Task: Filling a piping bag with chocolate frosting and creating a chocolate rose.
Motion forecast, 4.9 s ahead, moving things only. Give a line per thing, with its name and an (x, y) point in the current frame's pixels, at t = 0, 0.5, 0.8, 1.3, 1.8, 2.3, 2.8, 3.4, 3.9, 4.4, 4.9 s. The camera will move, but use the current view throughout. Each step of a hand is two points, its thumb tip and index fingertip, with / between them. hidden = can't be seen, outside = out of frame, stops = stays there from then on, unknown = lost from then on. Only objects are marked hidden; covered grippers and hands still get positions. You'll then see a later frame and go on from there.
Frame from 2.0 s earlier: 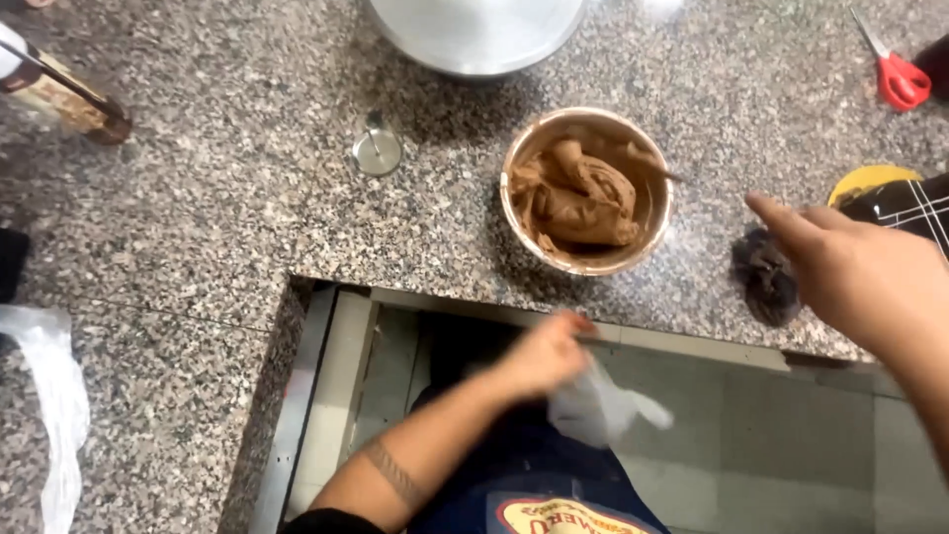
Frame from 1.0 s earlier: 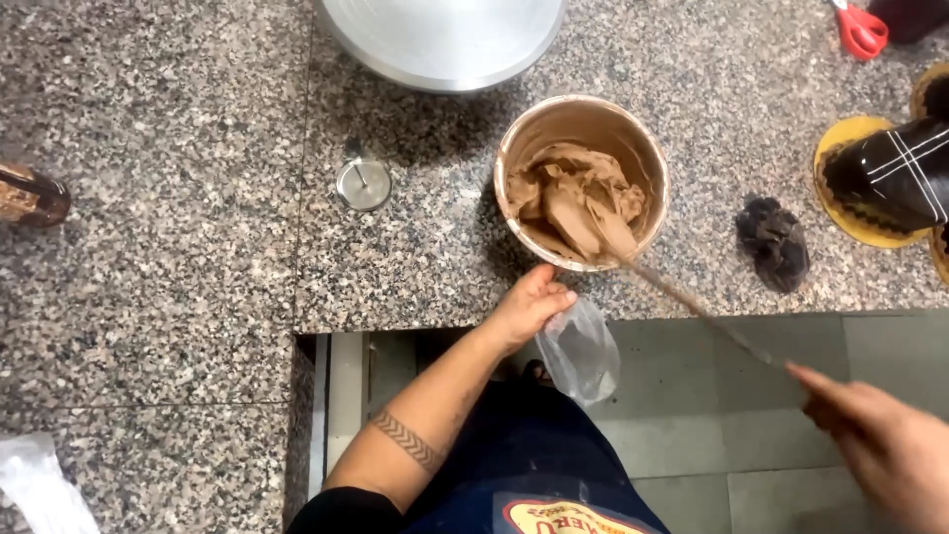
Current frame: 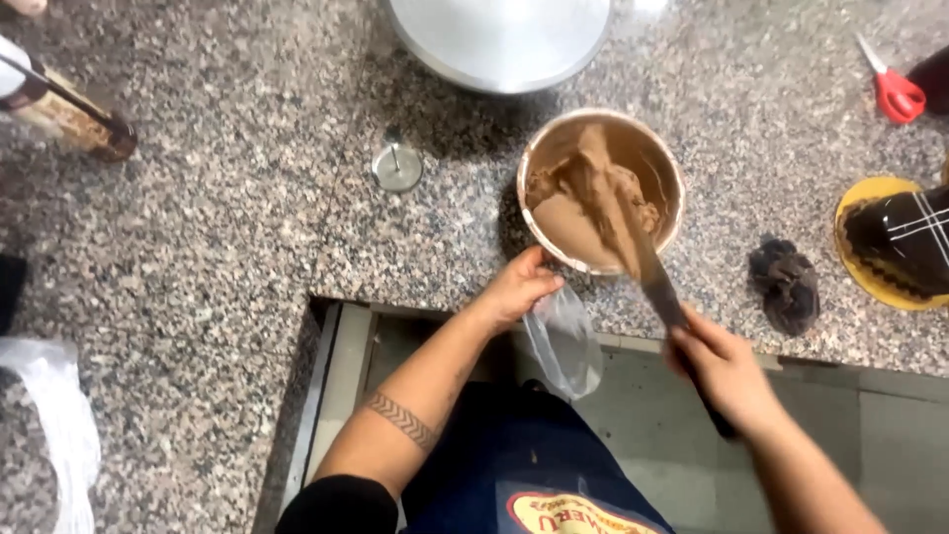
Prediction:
metal bowl of chocolate frosting: (601, 191) (599, 202) (587, 194) (588, 193) (587, 189) (583, 193) (575, 193) (575, 197) (618, 165) stops
black-handled icing spatula: (652, 282) (701, 256) (637, 323) (706, 259) (665, 300) (721, 273) (658, 324) (690, 257) (712, 282) (778, 339) (636, 357)
clear piping bag for chocolate frosting: (564, 344) (567, 352) (564, 352) (566, 351) (565, 351) (561, 352) (560, 353) (559, 359) (591, 354) (590, 388) (548, 359)
left hand: (560, 286)/(566, 260) (564, 292)/(567, 268) (564, 293)/(570, 268) (567, 293)/(572, 269) (567, 293)/(572, 266) (562, 292)/(569, 266) (562, 296)/(570, 271) (561, 300)/(566, 276) (574, 324)/(568, 308) (566, 359)/(553, 358) (556, 331)/(557, 327)
right hand: (676, 348)/(663, 322) (761, 318)/(736, 274) (660, 346)/(644, 322) (751, 295)/(712, 255) (675, 336)/(659, 310) (794, 326)/(750, 279) (677, 345)/(659, 322) (762, 294)/(735, 262) (744, 300)/(719, 291) (839, 361)/(807, 342) (661, 372)/(650, 349)

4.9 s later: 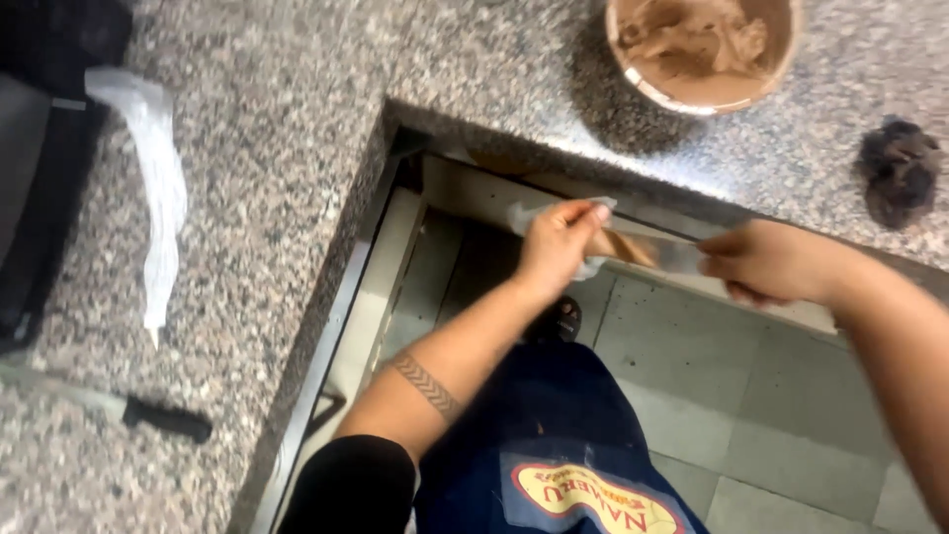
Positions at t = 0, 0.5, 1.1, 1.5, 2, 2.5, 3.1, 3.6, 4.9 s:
metal bowl of chocolate frosting: (703, 33) (703, 33) (697, 48) (690, 36) (692, 44) (695, 29) (689, 52) outside outside
black-handled icing spatula: (679, 257) (800, 204) (752, 153) (858, 148) (820, 150) (804, 181) (796, 145) (833, 218) (783, 92)
clear piping bag for chocolate frosting: (589, 245) (583, 208) (647, 212) (642, 205) (643, 208) (649, 199) (646, 215) (613, 226) (596, 201)
left hand: (603, 215)/(604, 217) (578, 167)/(577, 164) (642, 146)/(643, 125) (637, 145)/(637, 126) (641, 149)/(642, 123) (645, 144)/(645, 125) (639, 159)/(643, 136) (614, 191)/(605, 197) (549, 164)/(556, 164)
right hand: (702, 270)/(695, 253) (828, 235)/(822, 206) (808, 168)/(787, 155) (937, 165)/(900, 141) (873, 170)/(835, 143) (887, 207)/(861, 189) (851, 163)/(834, 146) (889, 240)/(861, 227) (762, 141)/(756, 103)

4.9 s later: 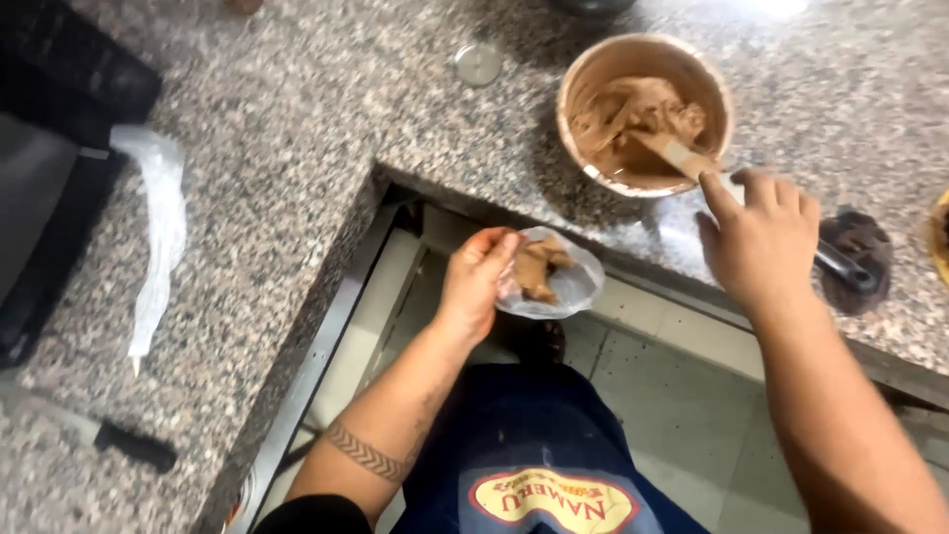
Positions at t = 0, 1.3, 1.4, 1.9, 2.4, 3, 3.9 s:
black-handled icing spatula: (727, 187) outside stops
clear piping bag for chocolate frosting: (546, 274) (559, 288) (566, 286) (583, 213) (762, 111) outside hidden
left hand: (503, 238)/(512, 238) (521, 279)/(537, 234) (530, 279)/(546, 242) (631, 218)/(641, 173) (858, 31)/(806, 19) outside unknown
right hand: (701, 231)/(694, 197) (632, 307)/(621, 298) (641, 301)/(630, 292) (632, 207)/(623, 182) (666, 125)/(683, 68) outside unknown

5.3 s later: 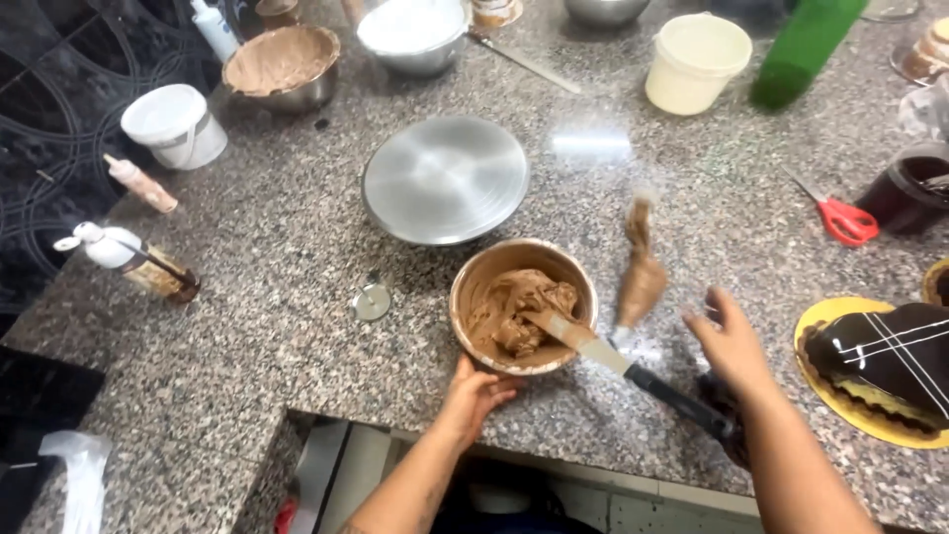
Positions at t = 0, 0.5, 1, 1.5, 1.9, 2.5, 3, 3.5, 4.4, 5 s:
metal bowl of chocolate frosting: (523, 306) (554, 254) stops
clear piping bag for chocolate frosting: (641, 279) (641, 279) (641, 279) (615, 252) (610, 330) outside (741, 503) (658, 379) (617, 417) (582, 411)
metal flower nail: (371, 303) (371, 303) (371, 303) (371, 303) (371, 303) (417, 409) (467, 351) (446, 352) (450, 366) (444, 349)
dark crumpled cloth: (718, 403) (612, 393) (672, 384) stops
right hand: (689, 323)/(710, 300) (600, 400)/(605, 367) (495, 475)/(503, 466) (618, 282)/(633, 284) (615, 332)/(615, 320) outside/(732, 480) (793, 523)/(806, 454) (679, 389)/(671, 350) (649, 429)/(644, 370) (633, 414)/(606, 389)

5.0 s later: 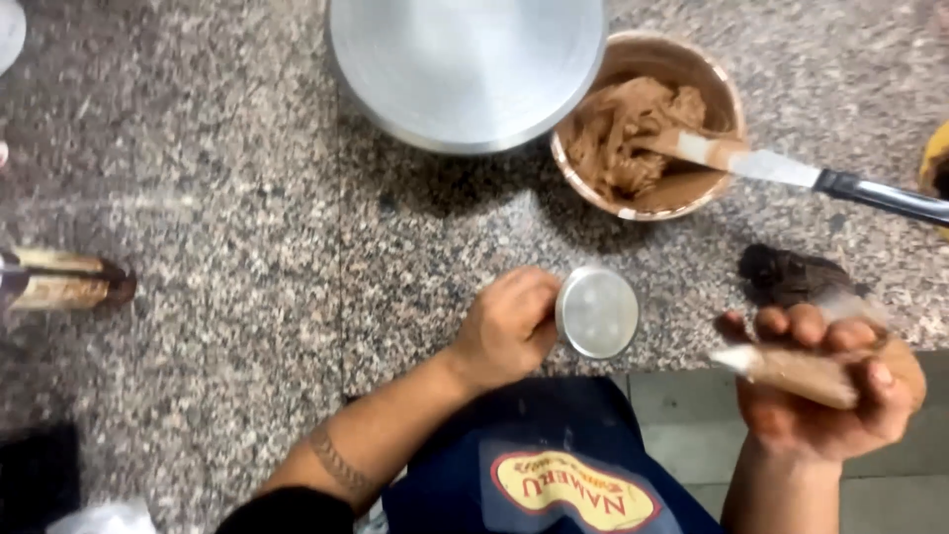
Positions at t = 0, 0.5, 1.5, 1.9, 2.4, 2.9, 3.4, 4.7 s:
clear piping bag for chocolate frosting: (823, 377) (792, 374) (782, 392) (834, 334) (783, 384) (781, 390) (857, 321) (798, 385)
metal flower nail: (598, 311) (623, 334) (626, 339) (634, 329) (631, 328) (633, 325) (638, 326) (639, 316)
left hand: (562, 308)/(562, 294) (586, 314)/(575, 306) (597, 323)/(605, 298) (588, 313)/(588, 299) (593, 306)/(581, 301) (594, 305)/(594, 294) (607, 306)/(608, 290) (601, 301)/(595, 291)
right hand: (928, 385)/(874, 350) (900, 405)/(870, 396) (897, 409)/(851, 407) (901, 418)/(892, 404) outside/(869, 430) outside/(874, 442) outside/(900, 379) (941, 436)/(880, 419)

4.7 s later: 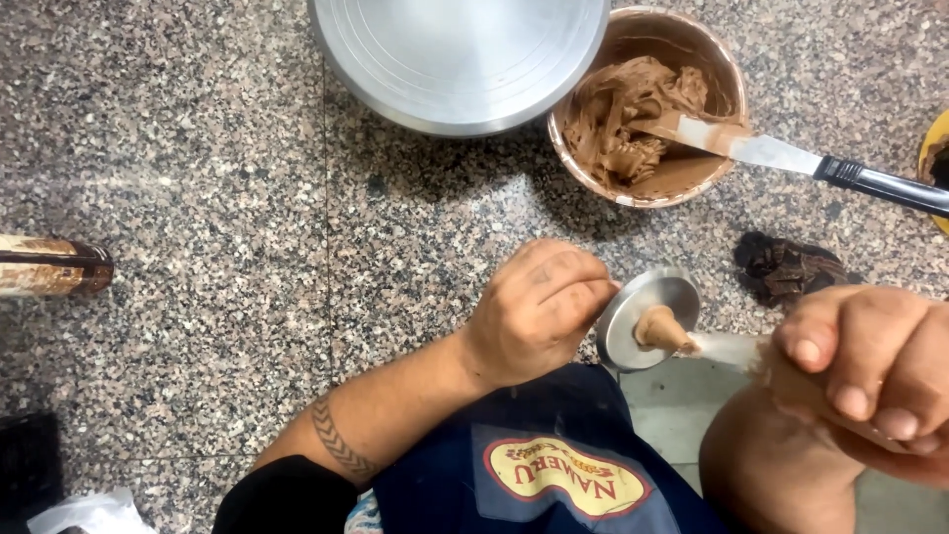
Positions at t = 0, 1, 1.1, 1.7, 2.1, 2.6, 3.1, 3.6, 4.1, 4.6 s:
clear piping bag for chocolate frosting: (816, 398) (793, 404) (792, 400) (848, 388) (795, 395) (807, 391) (831, 347) (788, 394) (831, 364) (788, 407)
left hand: (608, 300)/(604, 289) (616, 303)/(617, 292) (616, 303)/(618, 292) (617, 305)/(623, 291) (604, 302)/(603, 289) (605, 299)/(609, 286) (605, 311)/(619, 291) (605, 306)/(614, 287) (618, 319)/(626, 304) (615, 313)/(619, 300)
right hand: outside/(891, 432) outside/(878, 461) outside/(890, 458) outside/(919, 420) outside/(875, 466) outside/(885, 429) outside/(916, 380) outside/(871, 461) outside/(914, 394) outside/(884, 462)

